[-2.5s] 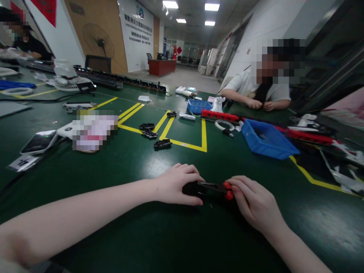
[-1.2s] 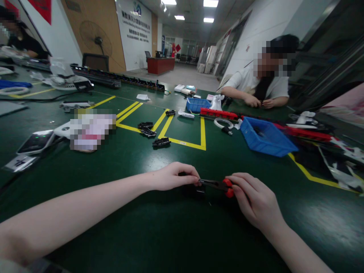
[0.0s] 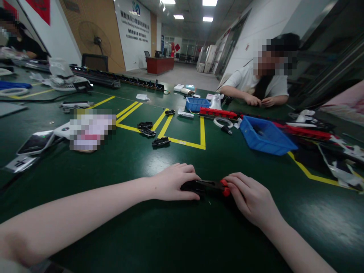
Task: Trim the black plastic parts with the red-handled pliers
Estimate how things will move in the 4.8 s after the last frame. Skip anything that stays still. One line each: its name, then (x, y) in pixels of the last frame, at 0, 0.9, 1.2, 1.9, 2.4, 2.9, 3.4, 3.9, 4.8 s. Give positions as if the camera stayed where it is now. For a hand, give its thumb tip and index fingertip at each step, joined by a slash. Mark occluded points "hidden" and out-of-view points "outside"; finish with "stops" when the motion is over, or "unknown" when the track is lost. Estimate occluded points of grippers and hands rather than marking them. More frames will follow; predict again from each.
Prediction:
left hand: (199, 200)/(202, 184) (199, 197)/(208, 180) (200, 196)/(208, 177) (201, 198)/(203, 184) (201, 199)/(202, 184) stops
right hand: (229, 185)/(224, 182) (227, 184)/(221, 180) (226, 186)/(224, 177) (222, 189)/(228, 178) stops

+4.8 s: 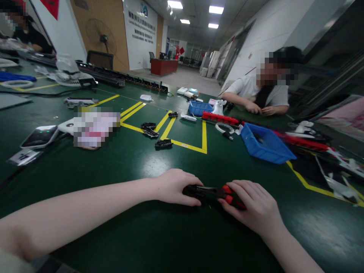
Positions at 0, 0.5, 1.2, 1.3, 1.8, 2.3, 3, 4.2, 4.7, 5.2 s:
red-handled pliers: (224, 194) (225, 194) (226, 193) (226, 193) (223, 194) (228, 193) (226, 194) (227, 194) (232, 190) (242, 187)
black plastic part: (194, 192) (194, 192) (194, 191) (195, 191) (195, 192) (194, 191) (194, 191) (194, 191) (195, 189) (206, 186)
left hand: (200, 206)/(204, 191) (200, 206)/(204, 191) (201, 205)/(205, 190) (201, 205)/(205, 191) (201, 205)/(204, 191) (200, 205)/(203, 191) (201, 205)/(204, 190) (201, 205)/(205, 190) (200, 199)/(203, 182) (212, 196)/(213, 180)
right hand: (223, 196)/(225, 186) (223, 196)/(227, 186) (225, 195)/(230, 185) (225, 195)/(230, 185) (221, 195)/(226, 184) (226, 195)/(230, 184) (224, 197)/(228, 186) (225, 197)/(228, 187) (230, 193)/(234, 181) (243, 194)/(244, 181)

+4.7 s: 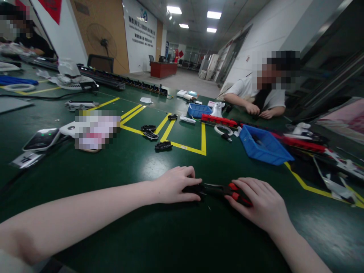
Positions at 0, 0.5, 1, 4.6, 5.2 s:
red-handled pliers: (231, 191) (241, 187) (238, 186) (226, 184) (225, 187)
black plastic part: (195, 190) (205, 186) (205, 188) (195, 186) (190, 188)
left hand: (200, 200)/(203, 183) (211, 197)/(212, 181) (212, 199)/(208, 183) (179, 189)/(189, 166) (187, 192)/(194, 189)
right hand: (229, 194)/(233, 182) (241, 195)/(242, 181) (239, 189)/(238, 177) (229, 195)/(234, 177) (228, 196)/(233, 179)

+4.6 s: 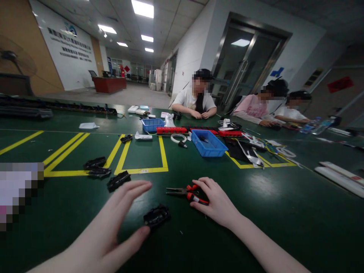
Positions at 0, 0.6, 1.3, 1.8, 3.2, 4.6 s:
red-handled pliers: (188, 193) (187, 197) (183, 210) (182, 212) stops
black plastic part: (157, 217) (154, 219) (152, 215) (151, 215) stops
left hand: (140, 230)/(146, 197) (152, 226)/(158, 217) (150, 220)/(156, 218) (149, 219)/(155, 217) (148, 222)/(157, 211) (150, 224)/(153, 216)
right hand: (193, 203)/(192, 183) (192, 205)/(192, 185) (190, 217)/(188, 195) (188, 220)/(186, 199) (187, 215)/(183, 197) (185, 217)/(182, 201)

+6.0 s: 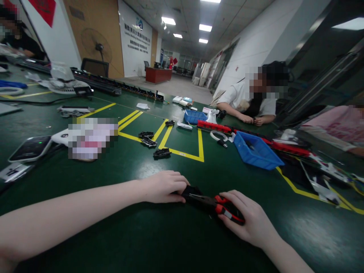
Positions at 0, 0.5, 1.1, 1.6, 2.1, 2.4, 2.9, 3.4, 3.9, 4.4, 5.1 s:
left hand: (183, 201)/(178, 196) (184, 200)/(178, 196) (183, 200)/(178, 196) (182, 200)/(186, 196) (182, 200)/(190, 195) (182, 200)/(186, 196) (182, 199)/(188, 196) (181, 201)/(184, 198) (182, 199)/(187, 197) stops
right hand: (222, 212)/(218, 196) (224, 212)/(219, 196) (222, 212)/(218, 197) (221, 213)/(218, 196) (222, 212)/(218, 195) (221, 212)/(218, 192) (225, 207)/(225, 188) (224, 208)/(223, 187) (222, 211)/(220, 192) (224, 208)/(222, 190) (221, 213)/(219, 195)

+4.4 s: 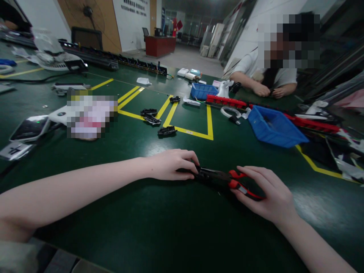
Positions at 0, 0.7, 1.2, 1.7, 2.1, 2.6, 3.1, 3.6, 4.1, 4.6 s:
red-handled pliers: (231, 179) (227, 184) (225, 182) (221, 181) (222, 179) (227, 180) (225, 181) (223, 182) (224, 183) (227, 182)
black plastic part: (195, 172) (196, 173) (193, 173) (192, 175) (192, 174) (194, 177) (189, 176) (191, 178) stops
left hand: (191, 177)/(196, 175) (191, 181)/(198, 176) (192, 178)/(196, 176) (195, 179)/(193, 176) (196, 179)/(195, 175) (193, 184)/(194, 179) (190, 184)/(194, 181) (192, 185)/(195, 181) (191, 186)/(194, 183) (191, 187)/(195, 185)
right hand: (236, 186)/(236, 168) (233, 191)/(232, 174) (230, 190)/(231, 171) (228, 186)/(228, 168) (230, 185)/(227, 167) (230, 186)/(231, 171) (228, 189)/(231, 175) stops

